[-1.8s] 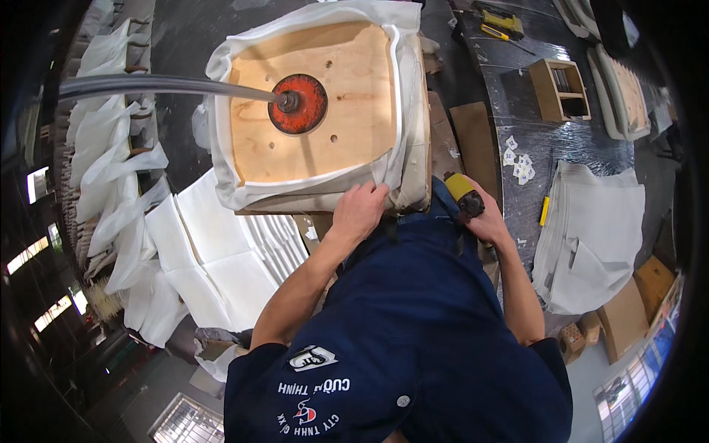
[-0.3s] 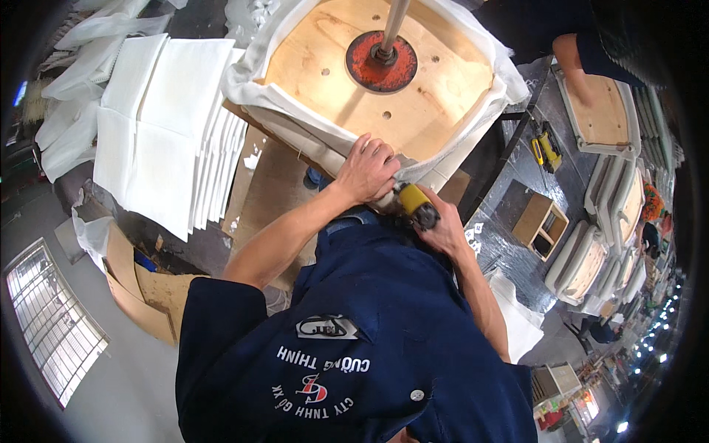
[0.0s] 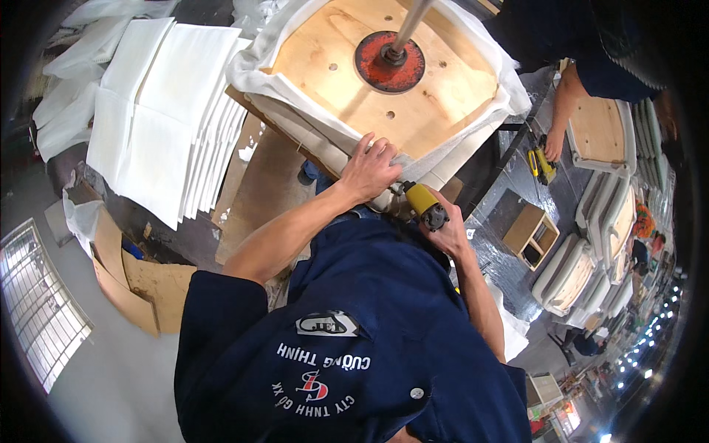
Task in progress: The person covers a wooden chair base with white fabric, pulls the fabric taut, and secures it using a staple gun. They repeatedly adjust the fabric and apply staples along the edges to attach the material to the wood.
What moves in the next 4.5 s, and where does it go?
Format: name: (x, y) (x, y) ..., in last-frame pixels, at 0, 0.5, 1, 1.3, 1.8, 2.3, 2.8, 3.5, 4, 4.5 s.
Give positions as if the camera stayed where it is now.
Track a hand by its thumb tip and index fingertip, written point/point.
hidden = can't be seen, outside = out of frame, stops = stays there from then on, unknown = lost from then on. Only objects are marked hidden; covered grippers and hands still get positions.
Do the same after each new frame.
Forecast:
yellow and black pneumatic staple gun: (424, 205) (418, 192) (472, 233) (527, 326) (459, 274) (447, 267) (440, 266) (475, 241) (544, 323) (558, 369)
wooden chair base with white fabric: (381, 80) (375, 81) (432, 71) stops
strip of metal staples: hidden hidden hidden hidden hidden (540, 232) (542, 232) (465, 203) (539, 216) (589, 320)
left hand: (395, 177)/(390, 170) (395, 176)/(389, 170) (425, 188)/(426, 181) (497, 284)/(469, 293) (476, 207)/(479, 204) (536, 226)/(538, 230) (537, 231)/(537, 229) (458, 202)/(453, 197) (530, 215)/(530, 210) (580, 311)/(580, 302)
right hand: (421, 219)/(421, 188) (416, 208)/(416, 177) (459, 255)/(468, 207) (500, 341)/(533, 281) (451, 273)/(463, 272) (443, 266)/(452, 268) (433, 266)/(443, 265) (459, 243)/(484, 237) (518, 330)/(568, 291) (526, 384)/(596, 343)

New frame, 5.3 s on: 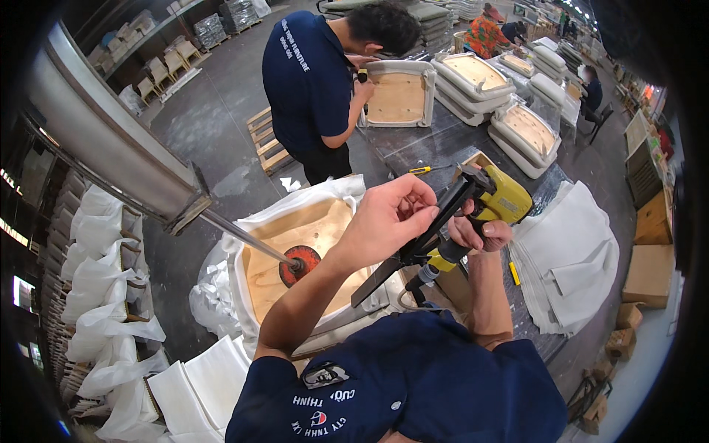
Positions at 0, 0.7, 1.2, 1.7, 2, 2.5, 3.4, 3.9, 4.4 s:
yellow and black pneumatic staple gun: (482, 205) (473, 203) (470, 199) (480, 200) (473, 196) (433, 251) (410, 270) (395, 281) (393, 276)
wooden chair base with white fabric: (301, 261) (301, 261) (301, 261) (301, 261) (301, 261) (307, 262) (307, 278) stops
left hand: (430, 214)/(428, 202) (437, 212)/(434, 207) (429, 190)/(429, 186) (358, 231)/(394, 215) (409, 219)/(413, 173) (365, 298)/(356, 288) (381, 288)/(371, 288) (378, 290)/(369, 292) (377, 291)/(365, 291)
right hand: (489, 234)/(471, 164) (484, 221)/(466, 166) (486, 215)/(469, 191) (494, 214)/(483, 188) (480, 215)/(464, 193) (442, 265)/(423, 244) (421, 275)/(397, 269) (406, 282)/(382, 281) (403, 280)/(379, 276)

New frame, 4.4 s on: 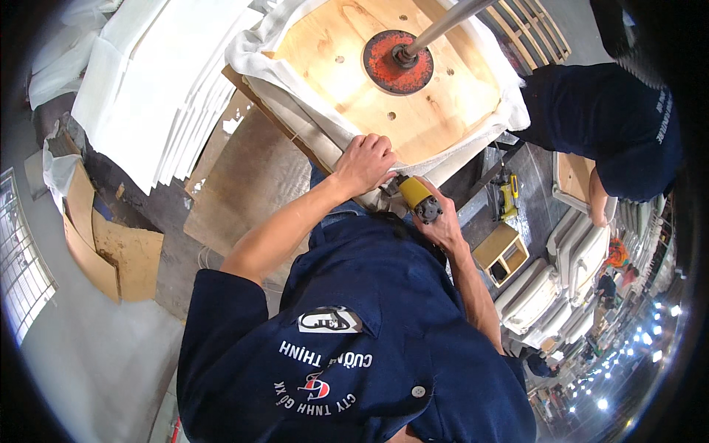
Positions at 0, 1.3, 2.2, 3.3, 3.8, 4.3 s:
yellow and black pneumatic staple gun: (418, 197) (418, 205) (395, 203) (368, 204) (368, 185) (369, 192)
wooden chair base with white fabric: (385, 80) (387, 81) (385, 82) (388, 75) (370, 69) (373, 71)
left hand: (391, 174)/(388, 159) (387, 183)/(389, 163) (378, 183)/(385, 165) (383, 135)/(394, 124) (263, 125)/(269, 118) (271, 130)/(276, 126)
right hand: (415, 211)/(415, 177) (416, 222)/(415, 187) (400, 225)/(400, 184) (350, 215)/(379, 193) (348, 191)/(375, 175) (348, 196)/(375, 182)

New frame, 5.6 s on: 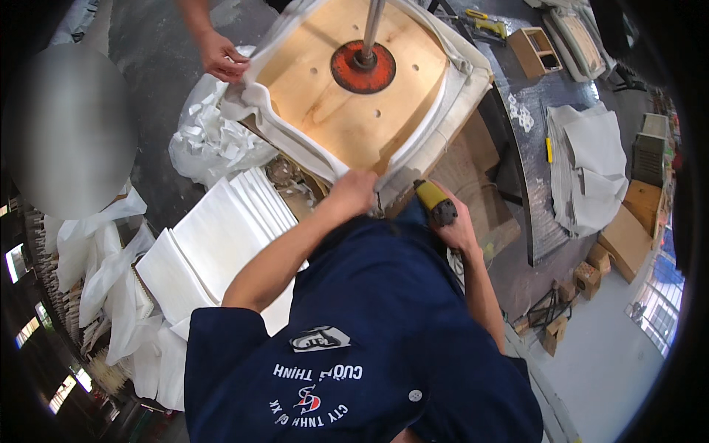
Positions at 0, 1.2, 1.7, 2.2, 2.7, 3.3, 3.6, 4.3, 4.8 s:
yellow and black pneumatic staple gun: (434, 202) (387, 191) (412, 200) (396, 193) (392, 177) (399, 164) (473, 90) (475, 79) (467, 97)
wooden chair base with white fabric: (357, 86) (363, 87) (355, 89) (356, 93) (354, 88) (360, 74) (369, 68) (369, 74) (367, 75)
left hand: (376, 195)/(372, 185) (369, 169)/(357, 163) (383, 177)/(376, 171) (378, 177)/(370, 175) (374, 170)/(365, 170) (363, 171)/(356, 166) (437, 141)/(447, 121) (437, 141)/(445, 111) (429, 143)/(430, 110)
right hand: (432, 216)/(432, 183) (392, 205)/(381, 176) (412, 212)/(408, 181) (406, 203)/(389, 174) (400, 194)/(386, 159) (402, 174)/(398, 152) (470, 109)/(466, 102) (473, 97)/(472, 95) (461, 113)/(461, 113)

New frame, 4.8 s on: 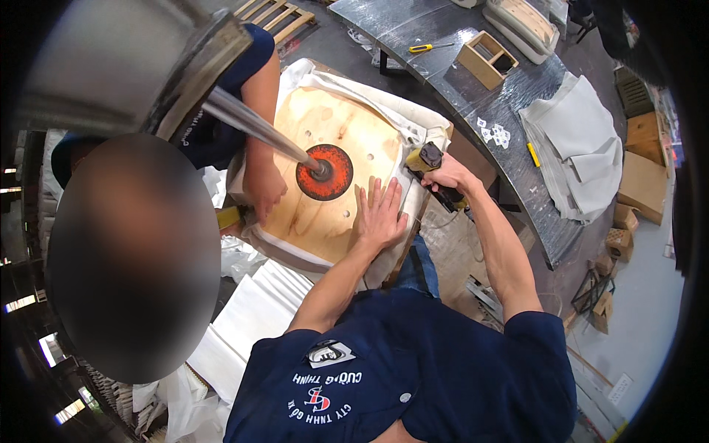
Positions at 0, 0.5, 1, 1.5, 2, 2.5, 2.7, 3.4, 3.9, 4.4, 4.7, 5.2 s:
yellow and black pneumatic staple gun: (425, 162) (419, 187) (411, 203) (403, 226) (391, 242) (375, 256) (365, 263) (366, 257) (392, 254) (392, 267) (381, 273) (372, 277)
wooden chair base with white fabric: (332, 174) (333, 175) (333, 176) (341, 177) (332, 179) (332, 174) (329, 171) (327, 175) (326, 188) stops
left hand: (405, 216)/(397, 186) (391, 219)/(378, 193) (379, 226)/(369, 204) (376, 231)/(369, 208) (370, 238)/(366, 216) (361, 243)/(362, 223) (355, 241)/(356, 224) (336, 270)/(331, 260) (360, 277)/(360, 271) (356, 288)/(348, 287) (358, 287)/(347, 286) (350, 288)/(344, 287)
right hand: (424, 180)/(425, 178) (417, 207)/(416, 201) (408, 222)/(408, 211) (399, 244)/(396, 220) (388, 259)/(384, 233) (377, 268)/(370, 243) (377, 277)/(364, 249) (377, 273)/(366, 252) (396, 271)/(387, 258) (404, 272)/(382, 255) (392, 281)/(370, 262) (384, 281)/(362, 264)

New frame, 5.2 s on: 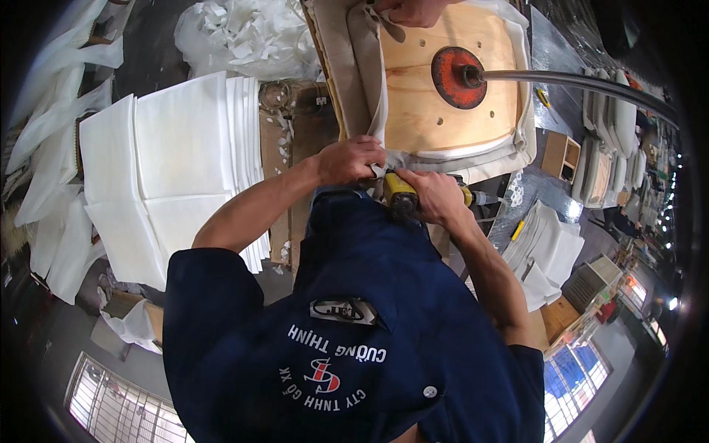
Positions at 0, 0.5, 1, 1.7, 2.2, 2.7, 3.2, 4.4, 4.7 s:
yellow and black pneumatic staple gun: (400, 192) (410, 190) (403, 182) (406, 180) (400, 173) (409, 169) (394, 256) (368, 222) (368, 211)
wooden chair base with white fabric: (449, 86) (454, 103) (452, 85) (452, 83) (450, 84) (450, 86) (453, 92) (461, 103) (460, 107)
left hand: (365, 180)/(362, 174) (364, 180)/(365, 176) (368, 179)/(369, 173) (368, 179)/(371, 172) (367, 179)/(378, 166) (350, 177)/(365, 172) (370, 182)/(376, 167) (373, 168)/(379, 169) (369, 165)/(377, 164)
right hand: (409, 206)/(403, 172) (419, 202)/(410, 168) (417, 198)/(404, 165) (416, 196)/(404, 161) (414, 188)/(403, 156) (419, 186)/(413, 150) (388, 270)/(399, 247) (347, 222)/(389, 223) (348, 209)/(390, 217)

